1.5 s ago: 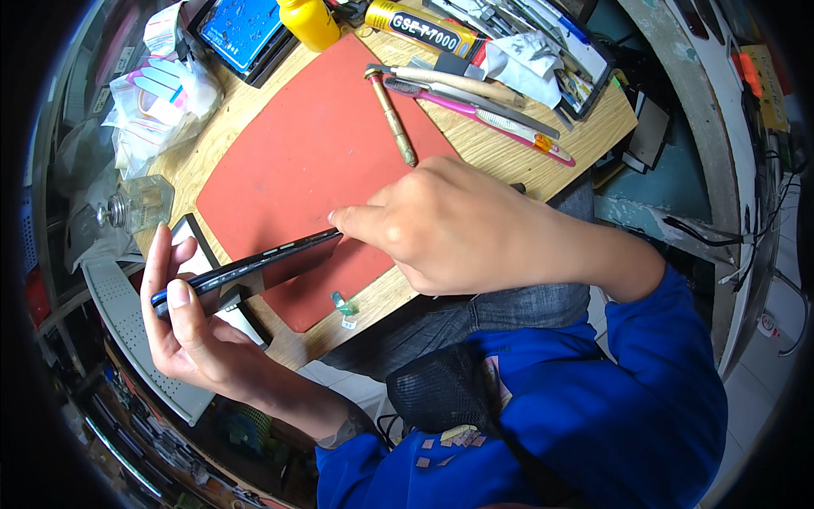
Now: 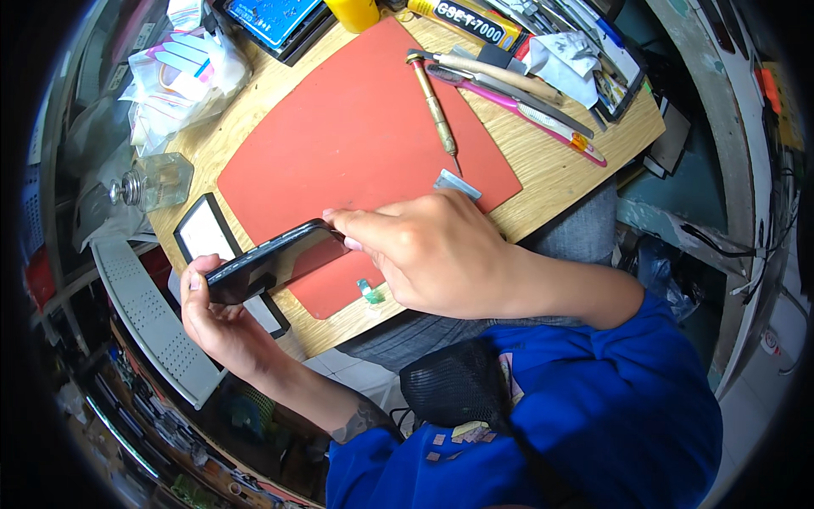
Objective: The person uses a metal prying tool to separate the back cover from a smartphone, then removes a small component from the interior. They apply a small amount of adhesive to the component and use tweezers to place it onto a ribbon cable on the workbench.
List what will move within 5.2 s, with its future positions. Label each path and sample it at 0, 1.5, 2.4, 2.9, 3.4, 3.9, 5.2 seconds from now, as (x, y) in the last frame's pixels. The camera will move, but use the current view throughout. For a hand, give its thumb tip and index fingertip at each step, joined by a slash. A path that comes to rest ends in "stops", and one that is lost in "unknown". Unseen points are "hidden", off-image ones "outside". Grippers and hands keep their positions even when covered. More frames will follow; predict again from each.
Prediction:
smartphone body with screen and battery: (276, 265) (331, 261) (334, 260) (342, 248) (352, 230) (365, 229) (369, 216)
dark blue phone back cover: (270, 248) (326, 254) (329, 254) (336, 242) (346, 223) (358, 224) (362, 205)
left hand: (185, 280)/(203, 257) (346, 262)/(310, 257) (350, 261)/(314, 257) (359, 246)/(327, 238) (364, 232)/(335, 219) (370, 234)/(347, 223) (376, 228)/(347, 215)
right hand: (380, 244)/(341, 216) (432, 251)/(377, 209) (419, 275)/(393, 233) (418, 237)/(376, 185) (418, 203)/(374, 168) (442, 187)/(404, 178) (422, 201)/(385, 146)

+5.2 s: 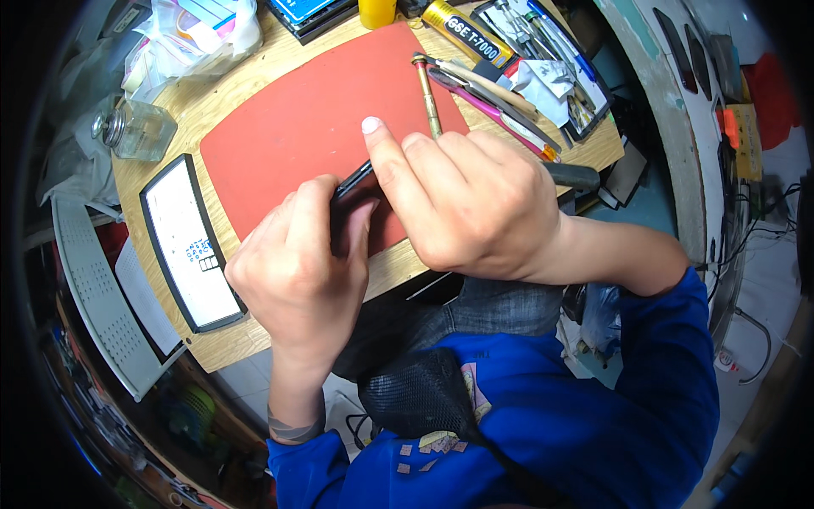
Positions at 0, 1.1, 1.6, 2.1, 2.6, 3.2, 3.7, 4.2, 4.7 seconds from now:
smartphone body with screen and battery: (355, 193) (351, 249) (351, 245) (337, 233) (338, 233) (339, 232) (349, 255) (355, 262) (339, 240)
dark blue phone back cover: (350, 182) (344, 236) (343, 234) (332, 223) (332, 223) (331, 218) (339, 238) (335, 244) (328, 218)
left hand: (357, 209)/(336, 187) (322, 267)/(316, 242) (311, 261)/(313, 239) (295, 245)/(302, 232) (294, 244)/(301, 231) (291, 242)/(297, 230) (319, 272)/(310, 234) (321, 275)/(312, 237) (291, 251)/(293, 226)
right hand: (411, 183)/(389, 124) (470, 187)/(454, 183) (439, 184)/(449, 184) (443, 167)/(447, 163) (437, 178)/(425, 177) (425, 181)/(428, 180) (438, 195)/(442, 191) (445, 199)/(443, 202) (430, 188)/(434, 186)

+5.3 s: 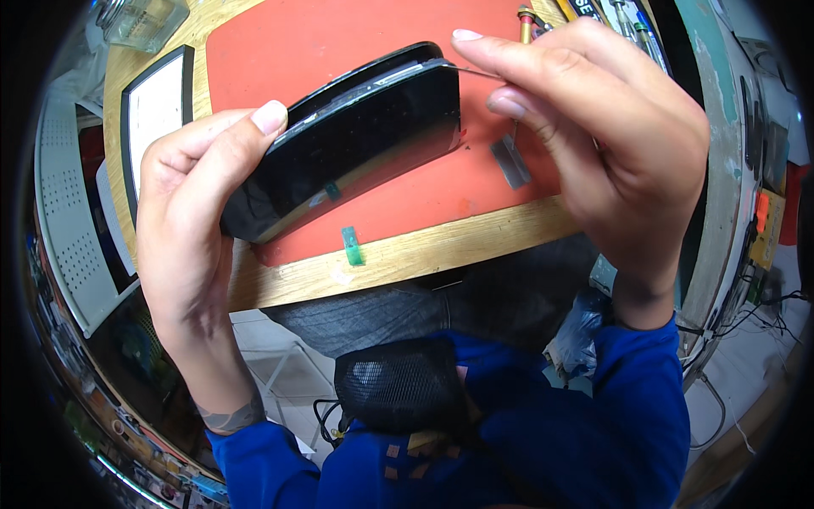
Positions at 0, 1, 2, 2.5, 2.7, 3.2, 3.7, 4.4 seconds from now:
smartphone body with screen and battery: (343, 150) (345, 169) (350, 158) (351, 159) (354, 157) (351, 179) (347, 163) (349, 168)
dark blue phone back cover: (333, 88) (334, 122) (333, 105) (334, 111) (336, 113) (334, 143) (327, 116) (330, 114)
metal prying knife with dark handle: (496, 76) hidden (454, 53) (460, 53) (465, 59) (383, 136) (369, 51) (344, 36)
left hand: (259, 122)/(291, 121) (287, 151)/(302, 139) (270, 123)/(287, 131) (257, 123)/(277, 132) (263, 135)/(279, 143) (290, 172)/(282, 150) (278, 142)/(297, 120) (299, 181)/(276, 138)
right hand: (517, 95)/(474, 40) (443, 82)/(416, 56) (442, 106)/(414, 87) (444, 115)/(418, 93) (452, 116)/(422, 94) (495, 136)/(465, 117) (470, 118)/(439, 102) (470, 105)/(438, 90)

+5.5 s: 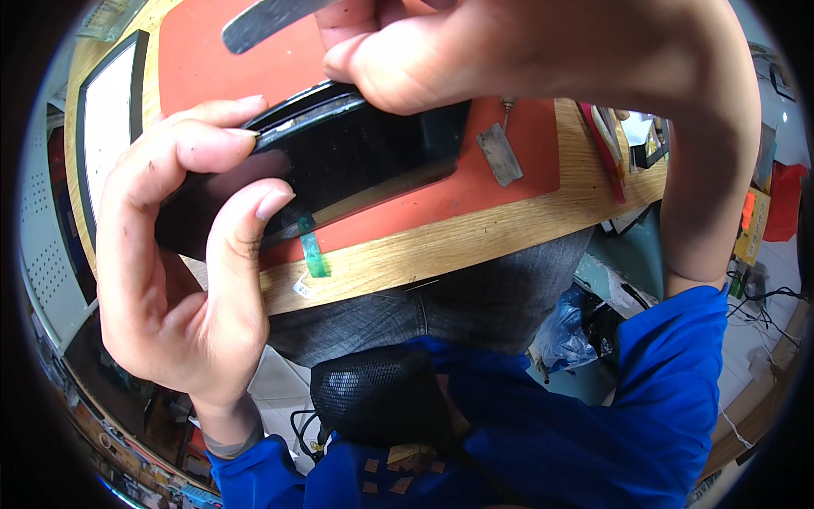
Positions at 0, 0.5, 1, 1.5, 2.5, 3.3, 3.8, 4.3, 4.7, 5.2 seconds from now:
smartphone body with screen and battery: (318, 168) (325, 169) (329, 173) (334, 177) (325, 202) (336, 221) (339, 202) (349, 208) (349, 221) (334, 224)
dark blue phone back cover: (289, 104) (288, 109) (292, 119) (298, 124) (299, 157) (312, 180) (316, 165) (324, 169) (325, 180) (315, 183)
metal prying knife with dark handle: (290, 9) (293, 11) (288, 20) (295, 31) (279, 150) (298, 190) (326, 157) (341, 150) hidden hidden
left hand: (248, 181)/(219, 125) (245, 193)/(217, 148) (245, 195)/(218, 145) (248, 202)/(222, 155) (270, 237)/(247, 204) (301, 245)/(264, 228) (306, 226)/(278, 209) (314, 235)/(276, 222) (337, 253)/(283, 231) (341, 253)/(277, 213)
right hand: (454, 91)/(415, 69) (447, 93)/(407, 72) (449, 108)/(410, 84) (459, 116)/(415, 91) (474, 186)/(406, 125) (470, 219)/(400, 162) (482, 194)/(438, 131) (492, 193)/(450, 115) (475, 200)/(441, 138) (453, 229)/(424, 157)

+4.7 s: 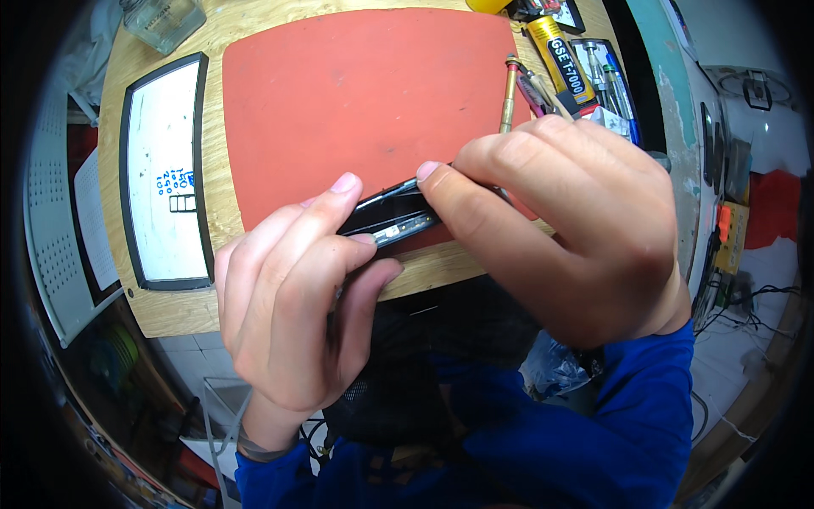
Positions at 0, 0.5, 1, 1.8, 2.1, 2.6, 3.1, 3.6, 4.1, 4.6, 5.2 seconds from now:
smartphone body with screen and battery: (392, 233) (379, 236) (374, 244) (388, 251) (389, 260) (406, 280) (360, 163) (367, 89) (310, 170) (282, 183) (261, 188)
dark blue phone back cover: (375, 204) (366, 205) (361, 212) (372, 219) (372, 226) (395, 240) (390, 45) (460, 53) (380, 85) (381, 87) (359, 97)
metal prying knife with dark handle: hidden hidden hidden hidden hidden (524, 133) (554, 146) stops
left hand: (377, 258)/(347, 236) (380, 259)/(339, 225) (371, 269)/(337, 230) (367, 275)/(355, 237) (392, 279)/(357, 249) (370, 302)/(363, 283) (293, 184)/(282, 171) (307, 114)/(353, 85) (275, 143)/(319, 159) (268, 146)/(317, 163) (225, 144)/(314, 163)
right hand: (479, 218)/(459, 178) (465, 238)/(448, 190) (462, 237)/(444, 192) (463, 243)/(452, 202) (473, 240)/(457, 210) (537, 160)/(526, 127) (480, 229)/(487, 146) (406, 203)/(465, 92) (428, 189)/(424, 124) (434, 186)/(440, 140) (439, 190)/(440, 131)

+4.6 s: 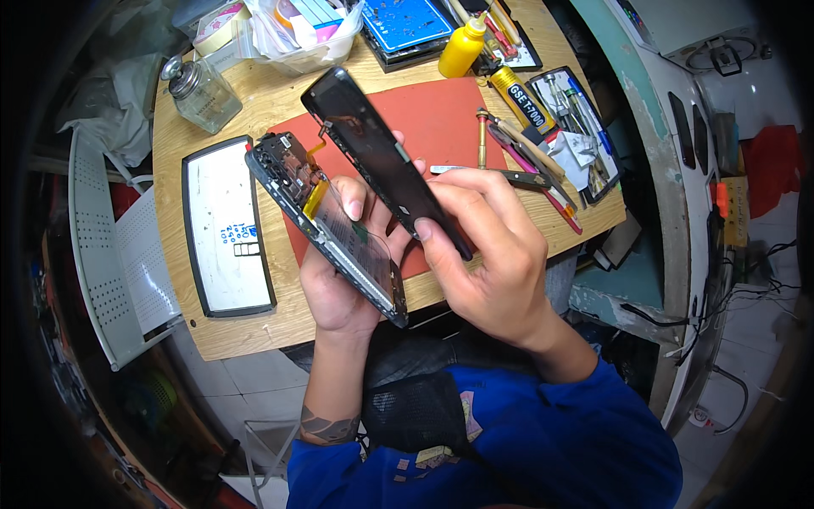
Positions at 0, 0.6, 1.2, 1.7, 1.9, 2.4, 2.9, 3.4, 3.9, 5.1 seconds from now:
smartphone body with screen and battery: (328, 229) (315, 233) (266, 232) (267, 216) (269, 214) (279, 209) (301, 195) (303, 200) (287, 208) (304, 197)
dark blue phone back cover: (384, 159) (371, 169) (334, 173) (351, 163) (354, 157) (372, 141) (367, 133) (385, 127) (399, 142) (356, 180)
left hand: (317, 205)/(349, 214) (289, 205)/(347, 214) (233, 197)/(299, 128) (236, 196)/(298, 165) (246, 191)/(304, 161) (262, 190)/(308, 162) (276, 175)/(325, 144) (231, 179)/(332, 136) (212, 176)/(328, 140) (218, 165)/(309, 122)
right hand: (430, 221)/(428, 189) (434, 223)/(424, 184) (415, 216)/(393, 168) (423, 197)/(398, 158) (427, 194)/(404, 154) (428, 175)/(417, 147) (449, 181)/(428, 133) (441, 182)/(433, 135) (454, 193)/(449, 153) (382, 247)/(382, 188)

